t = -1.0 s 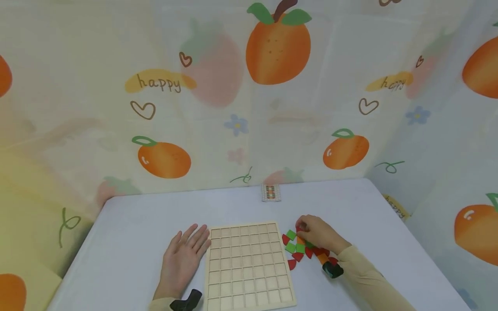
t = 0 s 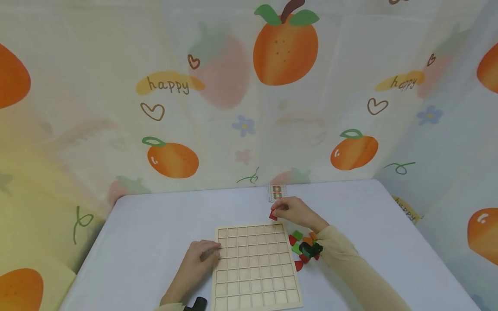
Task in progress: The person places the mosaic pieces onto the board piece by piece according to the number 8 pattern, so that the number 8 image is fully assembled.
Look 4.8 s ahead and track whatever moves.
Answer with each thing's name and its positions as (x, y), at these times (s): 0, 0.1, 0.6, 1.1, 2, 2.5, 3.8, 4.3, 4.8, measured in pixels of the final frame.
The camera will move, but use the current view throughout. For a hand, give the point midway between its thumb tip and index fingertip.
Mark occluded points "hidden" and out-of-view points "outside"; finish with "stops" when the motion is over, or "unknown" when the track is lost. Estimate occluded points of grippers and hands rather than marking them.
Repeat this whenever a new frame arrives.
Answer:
red quarter-circle mosaic piece: (273, 216) (271, 216) (262, 224) (260, 227) stops
right hand: (268, 212) (266, 213) (258, 220) (256, 223) (254, 227) (253, 224) (297, 214) (304, 226) (307, 232)

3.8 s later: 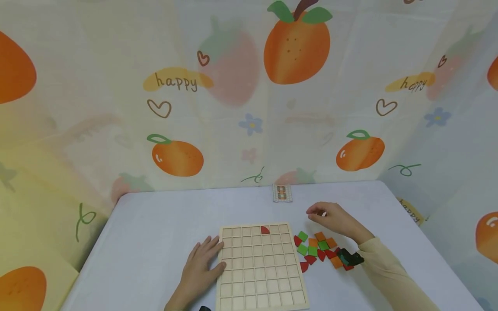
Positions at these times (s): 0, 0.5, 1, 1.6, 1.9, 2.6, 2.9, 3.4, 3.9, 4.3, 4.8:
orange square mosaic piece: (320, 236) (320, 236) (320, 236) (320, 236) (319, 234) (302, 212) (293, 205) (273, 199) (261, 203) (256, 212) (256, 223)
right hand: (302, 215) (310, 227) (312, 233) (315, 237) (314, 233) (299, 210) (289, 202) (269, 196) (256, 200) (252, 209) (250, 219)

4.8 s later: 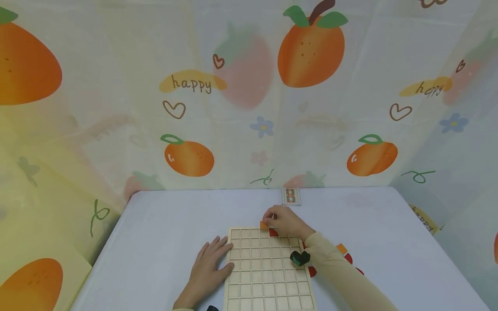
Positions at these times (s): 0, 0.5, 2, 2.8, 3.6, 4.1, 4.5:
right hand: (259, 221) (259, 225) (283, 202) (306, 213) (298, 239) (298, 244) (303, 240)

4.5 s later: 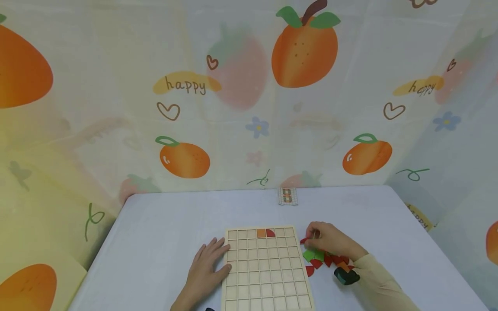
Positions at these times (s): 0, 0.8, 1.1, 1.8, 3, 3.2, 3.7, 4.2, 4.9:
red quarter-circle mosaic piece: (304, 240) (274, 213) (261, 210) (251, 219) (252, 234) stops
right hand: (300, 240) (273, 211) (259, 207) (249, 214) (249, 228) (249, 229) (250, 227) (264, 217) (299, 215)

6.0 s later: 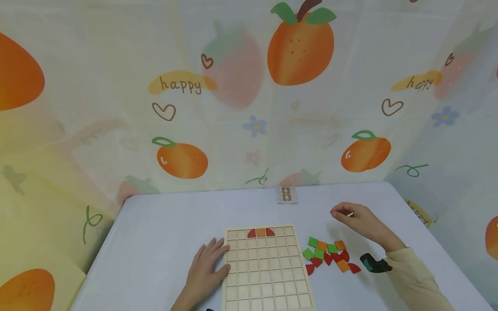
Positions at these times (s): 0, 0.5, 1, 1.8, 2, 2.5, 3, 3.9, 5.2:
green square mosaic piece: (313, 242) (313, 242) (313, 242) (313, 242) (314, 236) (304, 226) (288, 222) (272, 237) (271, 242)
right hand: (325, 215) (318, 228) (307, 239) (307, 242) (306, 233) (299, 223) (284, 220) (268, 233) (266, 238)

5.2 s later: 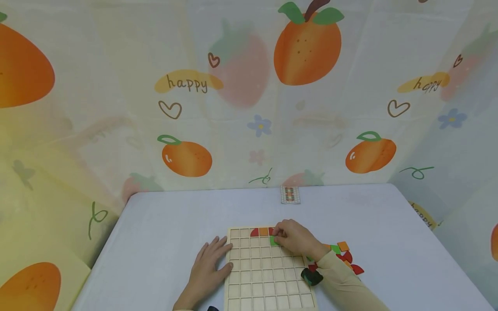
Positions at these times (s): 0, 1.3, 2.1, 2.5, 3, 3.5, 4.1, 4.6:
green square mosaic piece: (311, 254) (311, 254) (311, 254) (312, 254) (314, 244) (294, 219) (266, 213) (255, 224)
right hand: (269, 237) (301, 236) (302, 252) (304, 254) (307, 239) (289, 217) (262, 211) (251, 221)

